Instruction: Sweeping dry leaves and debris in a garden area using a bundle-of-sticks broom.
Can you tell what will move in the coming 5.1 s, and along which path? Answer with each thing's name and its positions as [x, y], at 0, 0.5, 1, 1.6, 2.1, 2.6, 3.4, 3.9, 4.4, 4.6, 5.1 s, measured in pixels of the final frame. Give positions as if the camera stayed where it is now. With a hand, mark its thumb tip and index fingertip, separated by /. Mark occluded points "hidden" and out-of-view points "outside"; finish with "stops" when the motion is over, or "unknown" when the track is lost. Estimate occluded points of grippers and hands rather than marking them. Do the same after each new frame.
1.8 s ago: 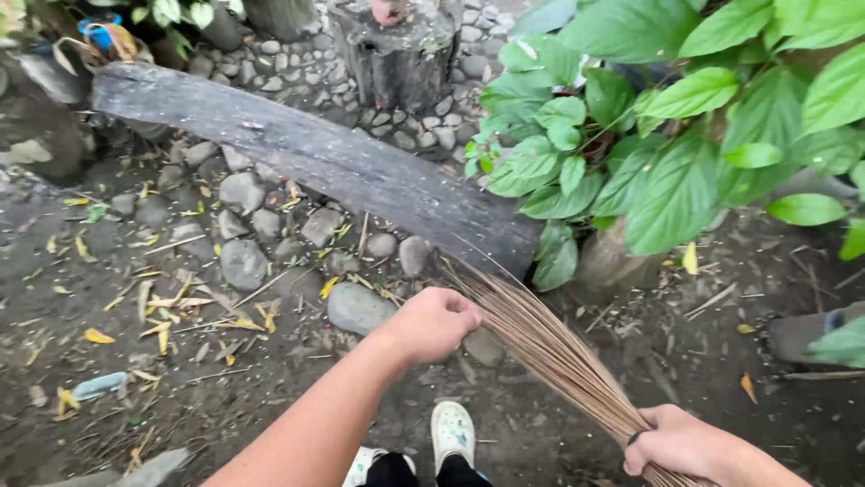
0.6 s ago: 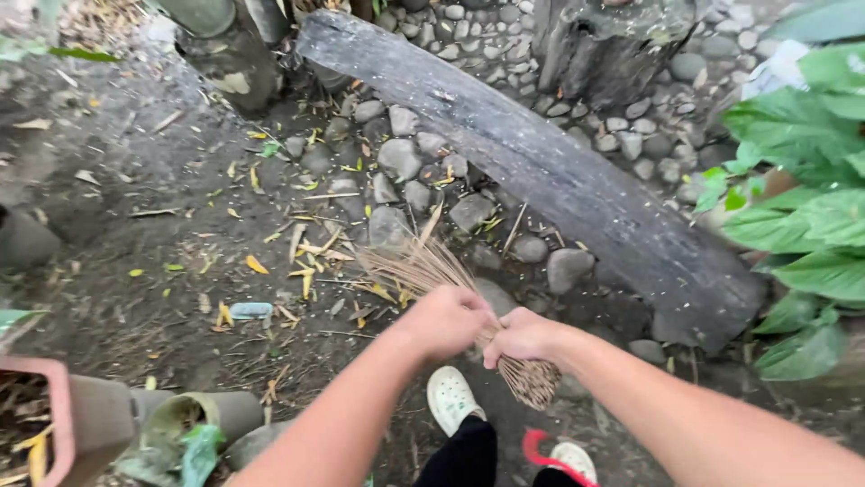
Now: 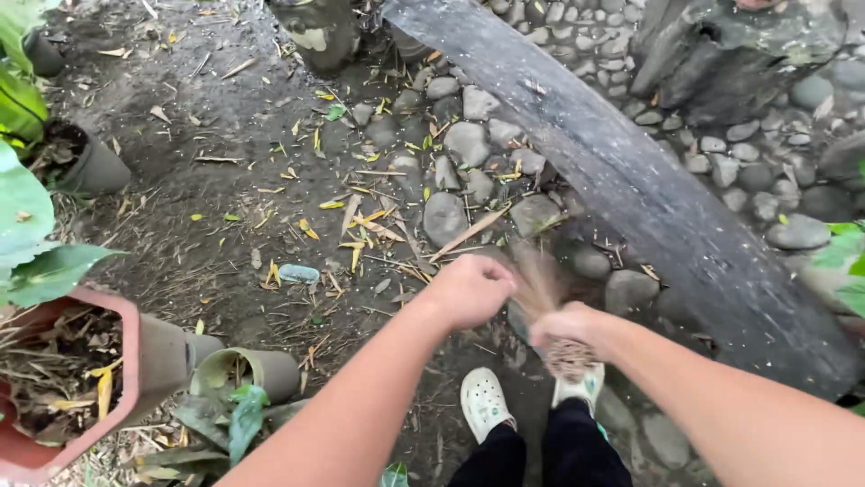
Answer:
bundle-of-sticks broom: [551, 314] [652, 295] [625, 224] [550, 187] [549, 208] [562, 242] [607, 319] [533, 345] [326, 275] [389, 345] [287, 161]
left hand: [511, 286]/[511, 287] [522, 241]/[518, 242] [533, 188]/[530, 191] [490, 195]/[487, 200] [442, 182]/[444, 187] [429, 190]/[432, 196] [503, 296]/[499, 293] [427, 366]/[431, 358] [335, 361]/[340, 354] [306, 355]/[315, 351] [280, 308]/[289, 306]
right hand: [539, 341]/[546, 346] [636, 314]/[641, 319] [623, 253]/[625, 259] [542, 209]/[545, 211] [528, 215]/[536, 220] [608, 289]/[615, 287] [567, 300]/[568, 311] [523, 368]/[530, 383] [325, 271]/[334, 280] [387, 334]/[397, 346] [320, 220]/[328, 224]

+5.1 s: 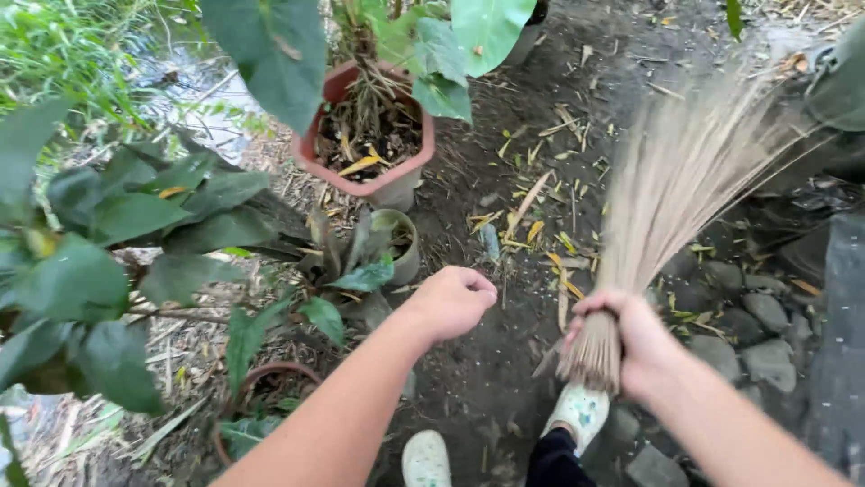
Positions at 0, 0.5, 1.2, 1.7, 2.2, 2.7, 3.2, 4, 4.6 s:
bundle-of-sticks broom: [635, 250] [638, 212] [702, 216] [667, 254] [652, 206] [667, 220] [754, 316] [850, 218] [844, 203]
left hand: [487, 300]/[488, 301] [575, 244]/[572, 249] [614, 168]/[607, 175] [658, 147]/[655, 158] [675, 160]/[668, 172] [670, 169]/[663, 179] [732, 188]/[724, 197] [840, 225]/[828, 232] [790, 138]/[781, 146]
right hand: [585, 302]/[583, 310] [613, 227]/[609, 243] [691, 228]/[695, 249] [663, 272]/[647, 285] [623, 218]/[614, 232] [651, 223]/[644, 239] [730, 308]/[724, 320] [836, 254]/[822, 257] [826, 223]/[819, 224]

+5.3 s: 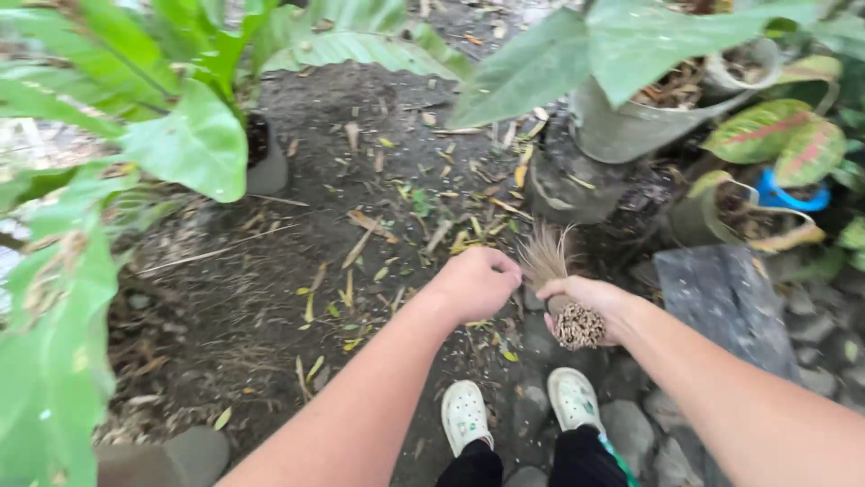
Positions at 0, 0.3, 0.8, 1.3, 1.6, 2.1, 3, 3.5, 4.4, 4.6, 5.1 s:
bundle-of-sticks broom: [561, 291] [562, 318] [596, 288] [567, 243] [537, 317] [475, 352] [335, 353] [358, 330] outside outside hidden
left hand: [510, 277]/[510, 278] [477, 273]/[476, 271] [520, 327]/[519, 323] [504, 329]/[499, 322] [493, 344]/[488, 336] [409, 342]/[411, 334] [228, 377]/[246, 369] [158, 379]/[175, 358] outside outside unknown
right hand: [541, 293]/[549, 305] [589, 359]/[591, 368] [615, 342]/[629, 361] [567, 313]/[571, 322] [539, 301]/[559, 318] [455, 340]/[470, 364] [294, 406]/[289, 429] [355, 305]/[369, 319] outside unknown

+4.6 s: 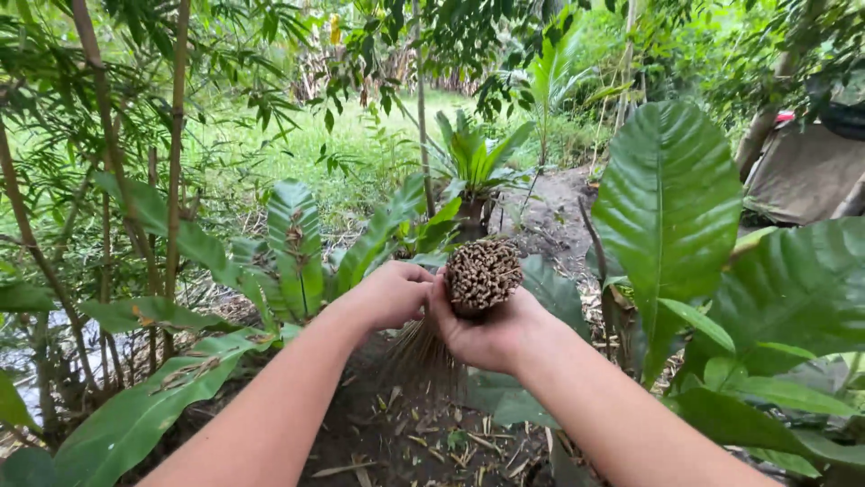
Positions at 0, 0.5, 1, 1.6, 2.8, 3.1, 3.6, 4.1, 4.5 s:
bundle-of-sticks broom: [466, 298] [464, 273] [453, 284] [363, 389] [376, 426] [452, 373] [366, 428] [412, 430] [437, 438]
left hand: [438, 292]/[438, 300] [431, 269]/[432, 279] [409, 296]/[415, 300] [349, 380]/[355, 389] [360, 377]/[362, 385] [371, 375]/[372, 384] [360, 376]/[362, 386] [365, 392]/[368, 401] [384, 396]/[386, 404]
right hand: [461, 276]/[451, 269] [455, 251]/[443, 249] [447, 264]/[441, 260] [358, 374]/[347, 374] [370, 423]/[369, 438] [441, 367]/[441, 379] [394, 409]/[380, 429] [398, 445]/[393, 464] [450, 418]/[451, 437]

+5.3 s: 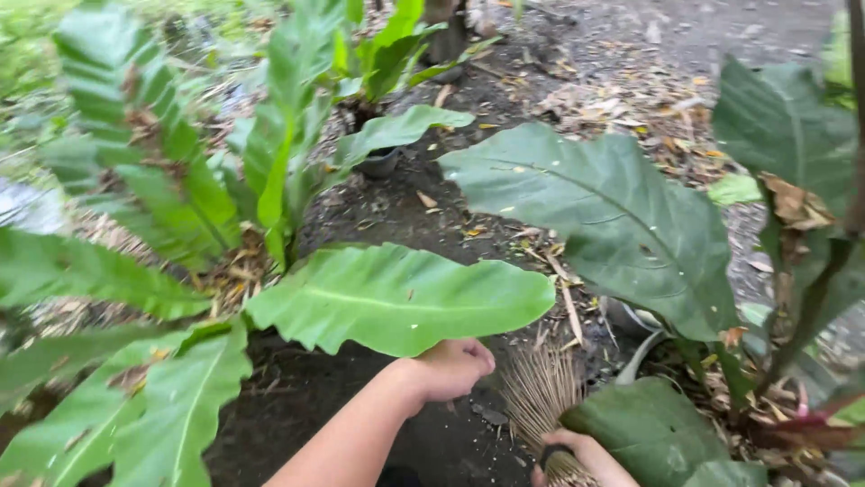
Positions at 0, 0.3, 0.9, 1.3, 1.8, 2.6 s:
bundle-of-sticks broom: hidden hidden outside outside [463, 363] [479, 329]
left hand: [487, 364]/[490, 369] [511, 339]/[515, 342] [518, 431]/[515, 440] [530, 472]/[525, 477] [536, 336]/[539, 342] [539, 266]/[551, 271]

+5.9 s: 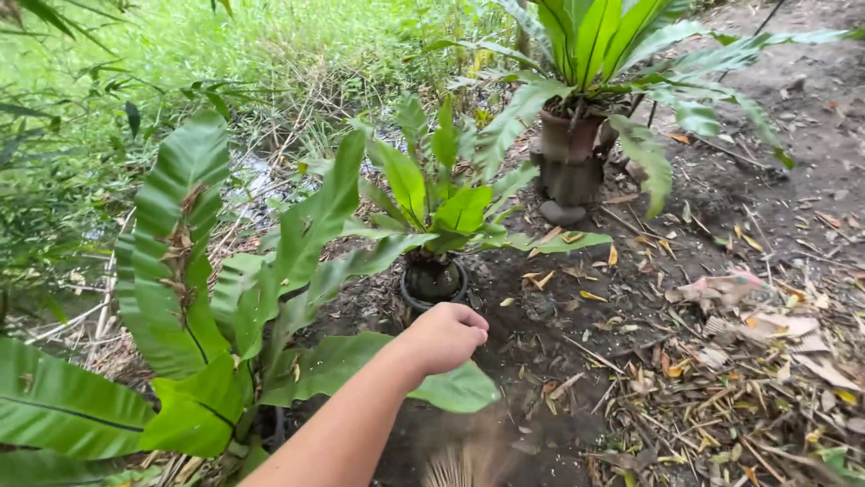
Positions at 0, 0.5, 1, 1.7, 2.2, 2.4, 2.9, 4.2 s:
bundle-of-sticks broom: hidden [675, 408] [687, 355] [597, 251] [643, 234] [639, 261] [790, 301] outside
left hand: [479, 337]/[483, 335] [527, 333]/[530, 330] [566, 282]/[569, 282] [594, 156]/[600, 163] [633, 136]/[637, 145] [664, 139]/[670, 149] [795, 232]/[798, 245] [682, 476]/outside

